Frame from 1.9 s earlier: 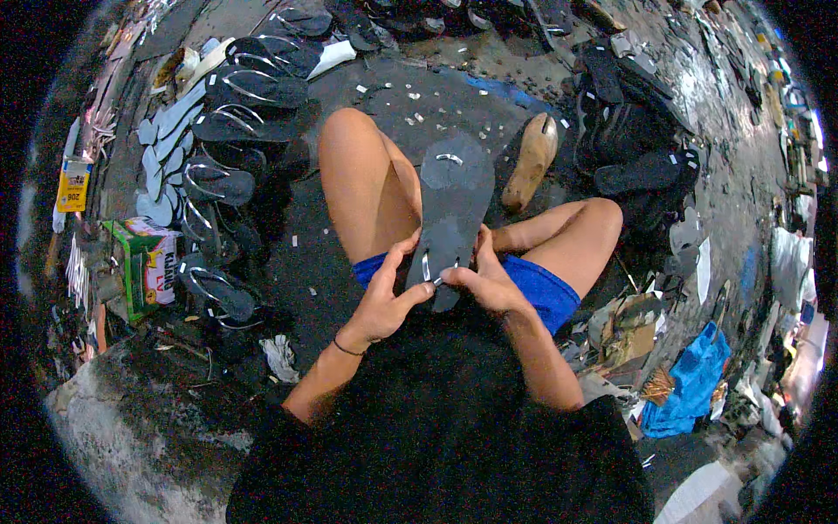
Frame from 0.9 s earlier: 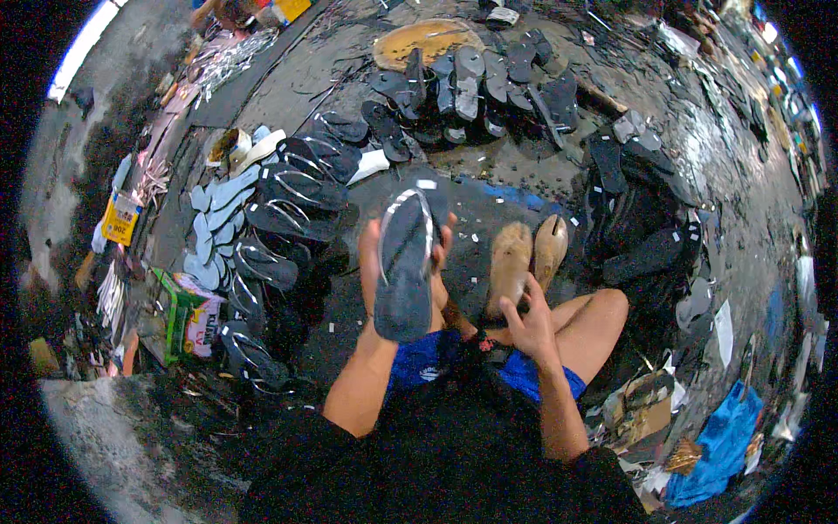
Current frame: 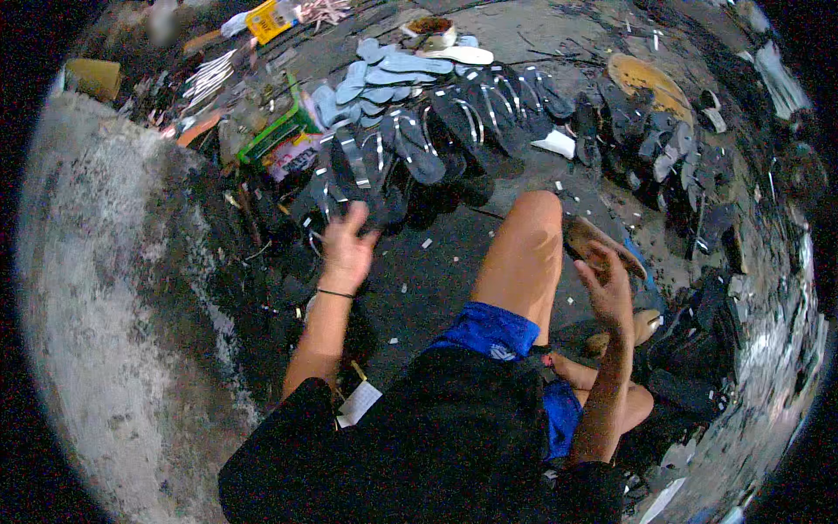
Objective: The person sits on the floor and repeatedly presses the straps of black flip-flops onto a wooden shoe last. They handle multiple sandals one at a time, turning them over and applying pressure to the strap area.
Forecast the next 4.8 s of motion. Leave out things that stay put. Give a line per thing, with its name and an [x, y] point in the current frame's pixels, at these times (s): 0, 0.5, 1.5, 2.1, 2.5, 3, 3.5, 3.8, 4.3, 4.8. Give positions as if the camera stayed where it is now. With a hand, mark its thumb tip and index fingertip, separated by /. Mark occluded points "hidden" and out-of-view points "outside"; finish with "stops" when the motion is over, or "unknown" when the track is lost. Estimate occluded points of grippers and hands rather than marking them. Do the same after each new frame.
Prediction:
wooden shoe last: [602, 249] [602, 249] [602, 249] [602, 249] [602, 249] [602, 249] [593, 284] [594, 341] [532, 316] [607, 293]
black flip-flop with silver straps: [588, 128] [588, 128] [553, 287] [519, 363] [478, 407] [485, 321] [514, 293] [514, 268] [487, 296] [572, 278]
left hand: [364, 215]/[367, 209] [505, 157]/[506, 156] [599, 297]/[605, 258] [542, 373]/[568, 354] [508, 410]/[526, 399] [529, 317]/[539, 306] [559, 289]/[563, 291] [575, 255]/[571, 209] [494, 280]/[520, 296] [581, 305]/[577, 297]
right hand: [578, 263]/[592, 239] [558, 306]/[567, 297] [595, 313]/[597, 299] [567, 391]/[598, 380] [526, 447]/[541, 410] [579, 237]/[584, 269] [578, 310]/[603, 302] [589, 375]/[586, 353] [512, 361]/[556, 340] [564, 341]/[616, 331]

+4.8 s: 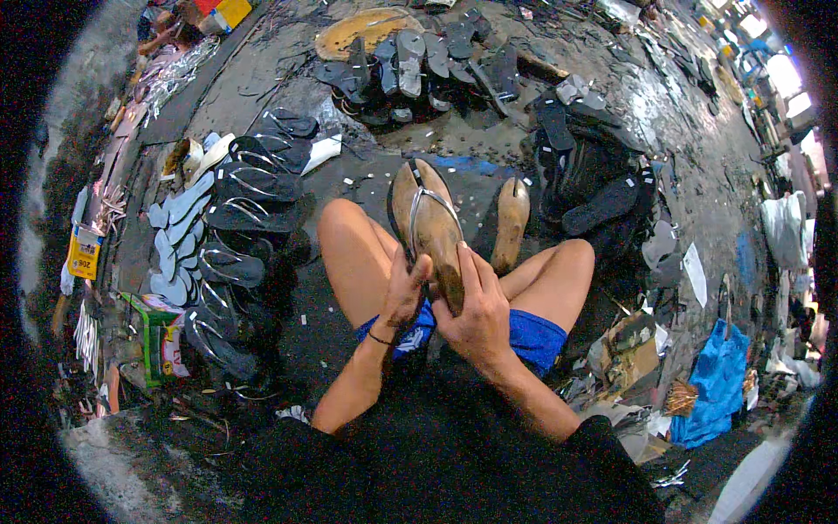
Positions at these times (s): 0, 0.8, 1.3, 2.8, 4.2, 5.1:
wooden shoe last: [429, 229] [439, 332] [431, 294] [537, 337] [459, 263] [464, 209]
black flip-flop with silver straps: [422, 233] [444, 315] [429, 276] [507, 303] [359, 218] [228, 273]
left hand: [425, 256]/[425, 248] [394, 390]/[425, 304] [405, 389]/[392, 284] [471, 369]/[474, 337] [311, 201]/[356, 184] [228, 267]/[215, 275]
right hand: [438, 294]/[467, 246] [473, 345]/[444, 353] [455, 351]/[444, 337] [544, 384]/[507, 313] [478, 287]/[484, 266] [409, 236]/[412, 213]

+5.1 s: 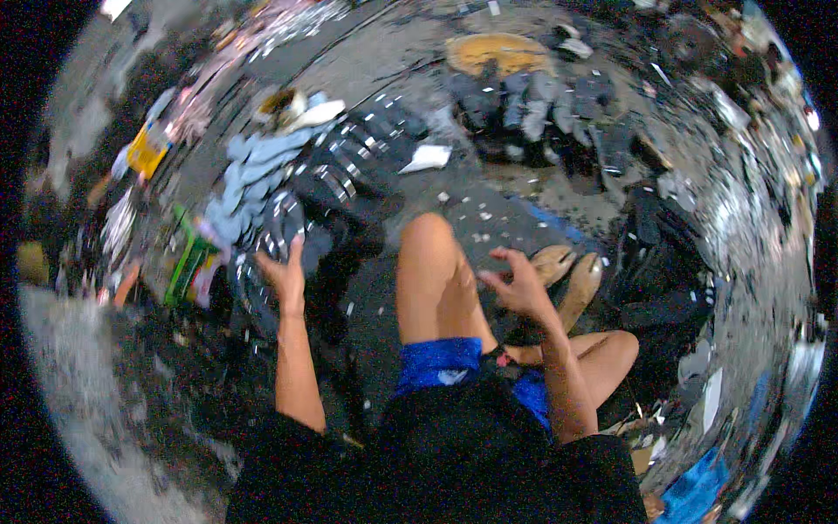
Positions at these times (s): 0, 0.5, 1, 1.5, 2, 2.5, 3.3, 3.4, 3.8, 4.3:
wooden shoe last: [547, 266] [547, 266] [547, 266] [547, 266] [547, 266] [537, 341] [456, 304] [464, 299] [514, 273] [498, 349]
black flip-flop with silver straps: hidden [471, 112] [579, 266] [481, 418] [457, 325] [467, 316] [434, 300] [446, 290] [503, 268] [504, 335]
left hand: [299, 232]/[280, 233] [473, 135]/[461, 133] [544, 323]/[553, 293] [472, 424]/[491, 397] [454, 338]/[451, 322] [468, 296]/[489, 307] [419, 300]/[454, 299] [431, 288]/[463, 287] [514, 296]/[470, 244] [470, 372]/[498, 317]
right hand: [485, 274]/[495, 253] [518, 331]/[528, 317] [576, 270]/[574, 267] [501, 445]/[507, 404] [514, 314]/[539, 293] [550, 375]/[541, 354] [453, 349]/[485, 317] [460, 343]/[494, 310] [490, 346]/[541, 303] [510, 382]/[491, 367]

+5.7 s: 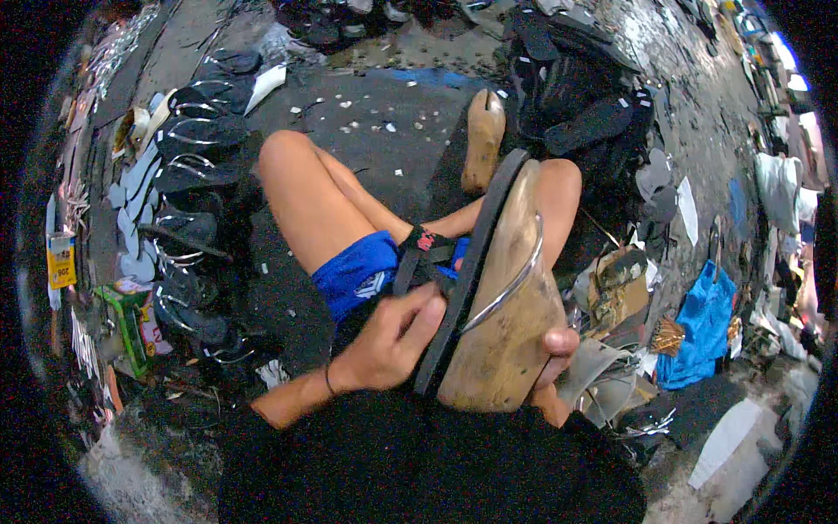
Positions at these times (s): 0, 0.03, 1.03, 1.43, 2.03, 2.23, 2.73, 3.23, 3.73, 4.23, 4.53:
wooden shoe last: [508, 308] [509, 310] hidden hidden [430, 172] [429, 136] stops
black flip-flop with silver straps: [469, 278] [470, 279] [400, 224] [391, 213] [248, 149] [306, 191] [374, 181] [121, 203] [179, 208] stops
black flip-flop with silver straps: hidden hidden hidden hidden hidden hidden hidden hidden outside [355, 55] [422, 208]
left hand: [445, 292]/[446, 304] [442, 301]/[446, 310] [387, 279]/[379, 229] [371, 281]/[375, 236] [246, 120]/[305, 96] [297, 135]/[365, 118] [389, 250]/[400, 225] [194, 184]/[190, 185] outside/[307, 2] [347, 119]/[342, 96] [369, 255]/[354, 184]
right hand: [546, 322]/[482, 270] [550, 326]/[485, 274] [390, 275]/[429, 207] [392, 286]/[441, 199] [442, 209]/[458, 172] [426, 145]/[434, 112] [409, 109]/[403, 101] [415, 143]/[414, 120] [437, 200]/[442, 180] [471, 135]/[471, 121] [448, 207]/[440, 180]

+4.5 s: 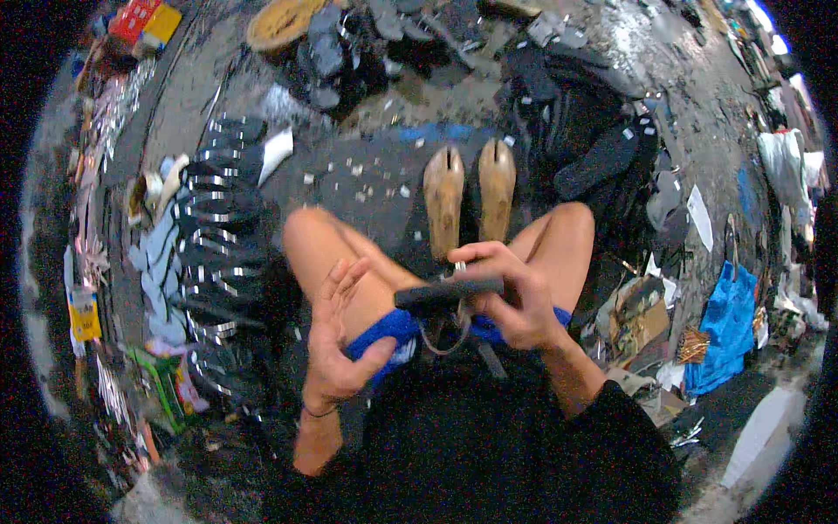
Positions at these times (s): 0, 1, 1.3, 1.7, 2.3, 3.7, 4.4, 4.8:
wooden shoe last: [444, 199] [444, 197] [467, 297] [375, 296] [395, 237] [431, 262] [522, 365] [553, 364]
black flip-flop with silver straps: [448, 296] [399, 303] [379, 280] [353, 299] [382, 232] [398, 269] [490, 346] [547, 284]
left hand: [404, 343]/[382, 280] [400, 317]/[421, 302] [355, 266]/[379, 248] [339, 301]/[376, 275] [394, 250]/[385, 226] [489, 385]/[372, 284] [448, 411]/[442, 428] [443, 396]/[460, 322]
right hand: [472, 294]/[462, 267] [441, 234]/[457, 209] [516, 313]/[488, 303] [396, 346]/[405, 302] [418, 337]/[443, 259] [471, 410]/[442, 305] [563, 399]/[521, 345] [529, 382]/[518, 304]

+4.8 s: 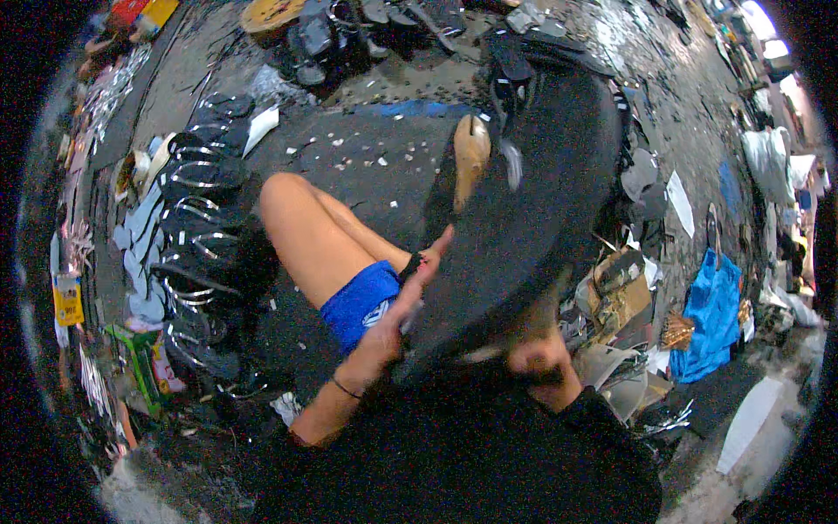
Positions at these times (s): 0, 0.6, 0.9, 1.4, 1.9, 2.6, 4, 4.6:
wooden shoe last: [530, 327] [441, 252] [402, 220] [433, 178] [428, 163] stops
black flip-flop with silver straps: [517, 229] [412, 245] [355, 224] [334, 208] [359, 152] [223, 102] stops
black flip-flop with silver straps: hidden hidden hidden hidden hidden [308, 58] [284, 133] [284, 133]
black flip-flop with silver straps: hidden hidden hidden hidden hidden hidden [401, 304] [377, 325]
left hand: [408, 328]/[431, 268] [384, 304]/[384, 271] [339, 263]/[350, 228] [280, 172]/[335, 150] [341, 201]/[351, 190] [321, 79]/[312, 87] [396, 310]/[397, 250] [367, 324]/[348, 298]
right hand: [503, 327]/[490, 253] [395, 303]/[413, 245] [415, 292]/[433, 232] [438, 208]/[447, 172] [401, 131]/[410, 109] [439, 227]/[444, 212] [458, 342]/[447, 259] [409, 298]/[408, 268]

